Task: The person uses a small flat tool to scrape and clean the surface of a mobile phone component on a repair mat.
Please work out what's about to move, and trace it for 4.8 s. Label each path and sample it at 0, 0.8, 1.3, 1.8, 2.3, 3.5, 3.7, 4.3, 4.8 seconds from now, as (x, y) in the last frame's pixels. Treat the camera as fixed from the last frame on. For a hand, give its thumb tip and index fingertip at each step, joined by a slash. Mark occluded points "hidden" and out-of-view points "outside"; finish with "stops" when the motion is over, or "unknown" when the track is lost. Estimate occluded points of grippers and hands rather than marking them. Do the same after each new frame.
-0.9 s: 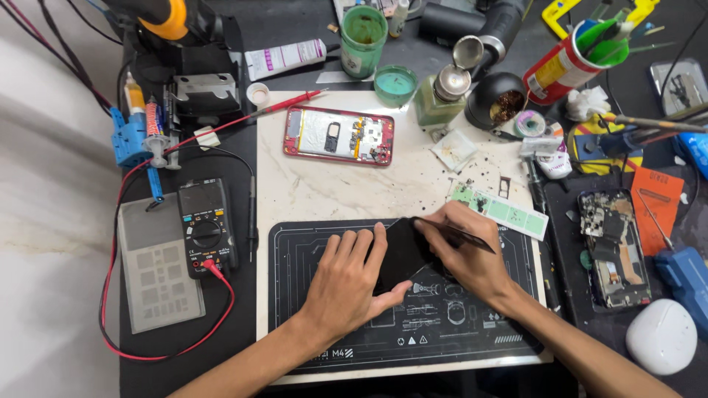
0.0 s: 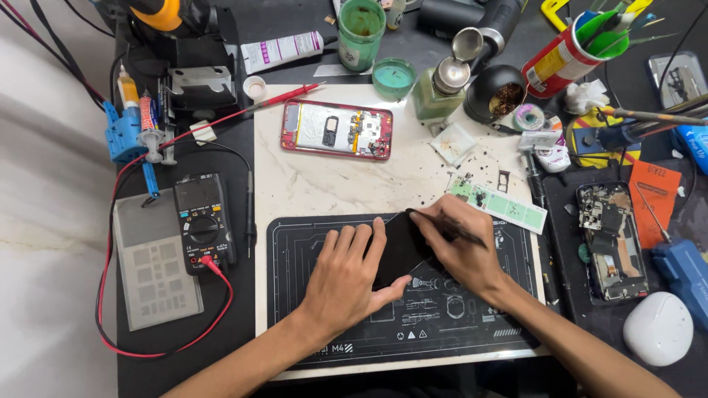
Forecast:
flat black metal scraper tool: (451, 227) (452, 230) (460, 238) (460, 238) (452, 225) (468, 215) (467, 227) (467, 234) (465, 228)
right hand: (417, 222)/(424, 221) (417, 221)/(424, 221) (422, 230)/(430, 232) (421, 226)/(429, 229) (414, 220)/(420, 221) (425, 217)/(429, 218) (424, 228)/(431, 229) (424, 233)/(432, 233) (424, 223)/(429, 224)

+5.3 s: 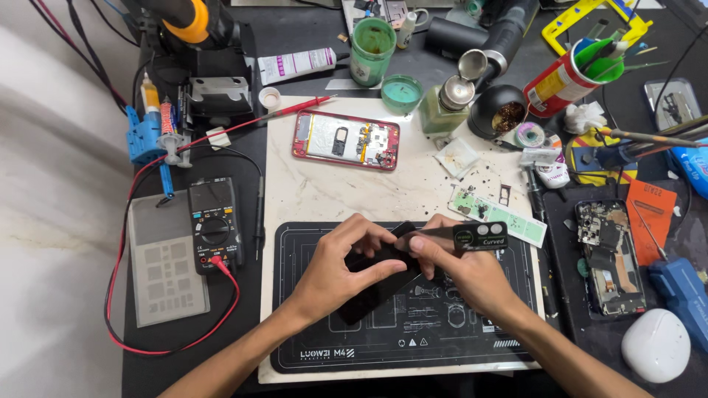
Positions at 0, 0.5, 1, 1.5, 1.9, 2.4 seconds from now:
flat black metal scraper tool: (458, 237) (456, 249) (505, 221) (482, 236) (473, 237) (468, 246)
left hand: (403, 270)/(392, 244) (389, 260)/(388, 260) (388, 282)/(384, 281) (342, 206)/(331, 207) (406, 276)/(379, 227) (409, 292)/(381, 228)
right hand: (417, 241)/(415, 252) (410, 255)/(411, 259) (451, 228)/(455, 234) (445, 239)/(452, 232) (434, 237)/(440, 236) (429, 239)/(437, 238)

